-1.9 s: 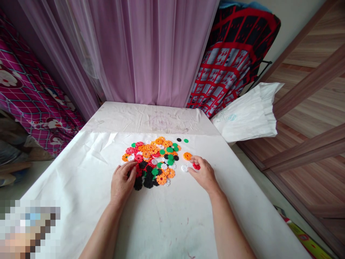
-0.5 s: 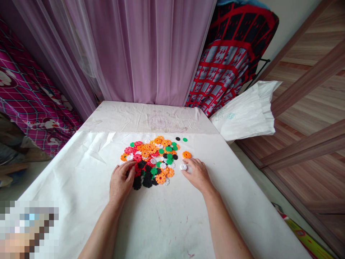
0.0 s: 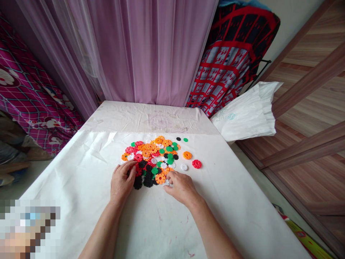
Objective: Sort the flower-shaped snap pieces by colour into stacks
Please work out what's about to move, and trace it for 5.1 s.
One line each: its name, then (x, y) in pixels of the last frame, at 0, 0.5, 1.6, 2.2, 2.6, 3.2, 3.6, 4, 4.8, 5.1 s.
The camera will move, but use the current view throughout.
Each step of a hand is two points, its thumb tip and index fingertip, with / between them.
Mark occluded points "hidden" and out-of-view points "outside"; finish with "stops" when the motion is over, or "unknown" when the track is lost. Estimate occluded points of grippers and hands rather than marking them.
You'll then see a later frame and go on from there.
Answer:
white flower snap piece: (168, 182) (187, 166) (184, 167) stops
orange flower snap piece: (161, 178) (161, 178) (161, 178) (161, 177) (158, 182) (158, 182) (157, 182) (157, 182) (199, 155) (189, 154)
right hand: (166, 186)/(166, 181) (187, 168)/(188, 166) (163, 181)/(163, 177) (161, 182)/(160, 174) (164, 181)/(160, 172) (157, 186)/(157, 180) (156, 186)/(157, 179) (154, 187)/(156, 180) (197, 157)/(200, 149) (189, 156)/(189, 148)

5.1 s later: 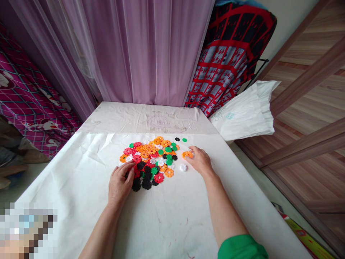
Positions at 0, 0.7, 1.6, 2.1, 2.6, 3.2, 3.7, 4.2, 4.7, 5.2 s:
orange flower snap piece: (169, 173) (169, 173) (168, 173) (190, 157) (187, 154) stops
orange flower snap piece: hidden hidden hidden hidden hidden hidden (163, 165) (161, 163) (159, 160) (190, 149)
right hand: (188, 157)/(188, 149) (186, 160)/(183, 157) (167, 176)/(168, 169) (188, 161)/(190, 152) (186, 155)/(188, 147) (184, 162)/(181, 161) (161, 168)/(163, 164) (159, 166)/(161, 160) (157, 163)/(159, 152) (189, 153)/(192, 140)

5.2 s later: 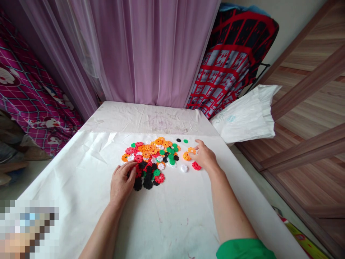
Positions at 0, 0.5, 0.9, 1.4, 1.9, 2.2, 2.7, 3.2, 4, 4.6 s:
orange flower snap piece: (191, 150) (188, 154) (188, 155) (187, 156) (186, 156) (186, 156) hidden hidden hidden hidden
orange flower snap piece: (168, 144) (168, 144) (168, 144) (168, 144) (169, 143) (182, 139) (187, 155) (187, 155) (187, 155) hidden
orange flower snap piece: (178, 148) (178, 148) (178, 148) (178, 148) (178, 148) (178, 148) (178, 148) (178, 148) (178, 145) (189, 152)
right hand: (190, 154)/(193, 142) (188, 157)/(191, 144) (188, 157)/(187, 149) (174, 146)/(168, 141) (170, 145)/(168, 144) (181, 142)/(179, 140) (188, 150)/(185, 151) (185, 160)/(182, 151) (177, 151)/(175, 147) (189, 150)/(190, 148)

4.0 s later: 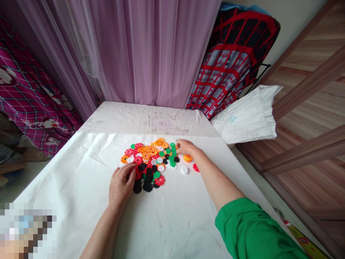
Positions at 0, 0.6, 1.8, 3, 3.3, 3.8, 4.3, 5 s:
orange flower snap piece: (178, 146) (190, 154) hidden hidden hidden hidden hidden hidden
stack of orange flower pieces: (188, 158) (188, 158) (187, 157) (208, 141) stops
left hand: (135, 169)/(138, 166) (135, 169)/(138, 166) (135, 169)/(138, 166) (135, 170)/(137, 167) (135, 170)/(137, 167) (132, 169)/(136, 165) (132, 184)/(126, 172) (135, 178)/(127, 166)
right hand: (178, 152)/(176, 148) (190, 151)/(191, 150) (188, 161)/(184, 153) (208, 146)/(206, 143) (208, 143)/(210, 138) (209, 173)/(207, 166) (198, 188)/(193, 184) (193, 191)/(187, 189)

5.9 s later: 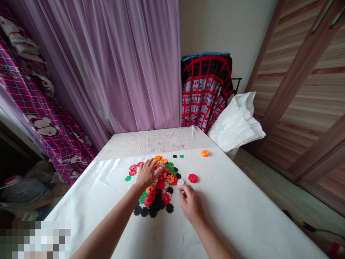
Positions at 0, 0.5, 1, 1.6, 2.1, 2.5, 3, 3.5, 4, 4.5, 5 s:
red flower snap piece: hidden hidden (167, 208) (161, 220) (176, 196) (194, 175) stops
orange flower snap piece: hidden hidden hidden (179, 188) (179, 188) (179, 188) (179, 188) (179, 188) (178, 189) (176, 191) (170, 199)
left hand: (160, 168)/(158, 161) (166, 171)/(166, 167) (157, 211)/(153, 187) (151, 206)/(147, 189) (158, 207)/(153, 187) (165, 198)/(157, 178) (167, 195)/(161, 178) (131, 191)/(129, 182) (134, 192)/(132, 184) stops
right hand: (181, 192)/(177, 191) (167, 206)/(168, 202) (170, 199)/(167, 195) (161, 225)/(162, 215) (178, 199)/(181, 190) (193, 178)/(198, 172) (193, 177)/(196, 172) (194, 178)/(195, 172) (176, 194)/(172, 194) (187, 191)/(178, 189) (178, 190)/(177, 182)

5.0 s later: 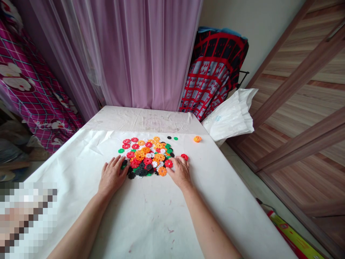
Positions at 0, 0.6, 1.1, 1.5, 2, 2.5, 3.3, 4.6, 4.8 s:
red flower snap piece: (169, 164) (168, 165) (186, 155) stops
orange flower snap piece: (162, 171) (162, 171) (162, 171) (162, 171) (162, 171) (167, 170) (174, 169) hidden hidden
right hand: (169, 166)/(169, 160) (167, 166)/(166, 163) (186, 156)/(187, 154) (184, 157)/(184, 156) (176, 160)/(173, 159) (151, 165)/(150, 165) (173, 170)/(174, 165) (193, 155)/(191, 155) (194, 155)/(192, 155)

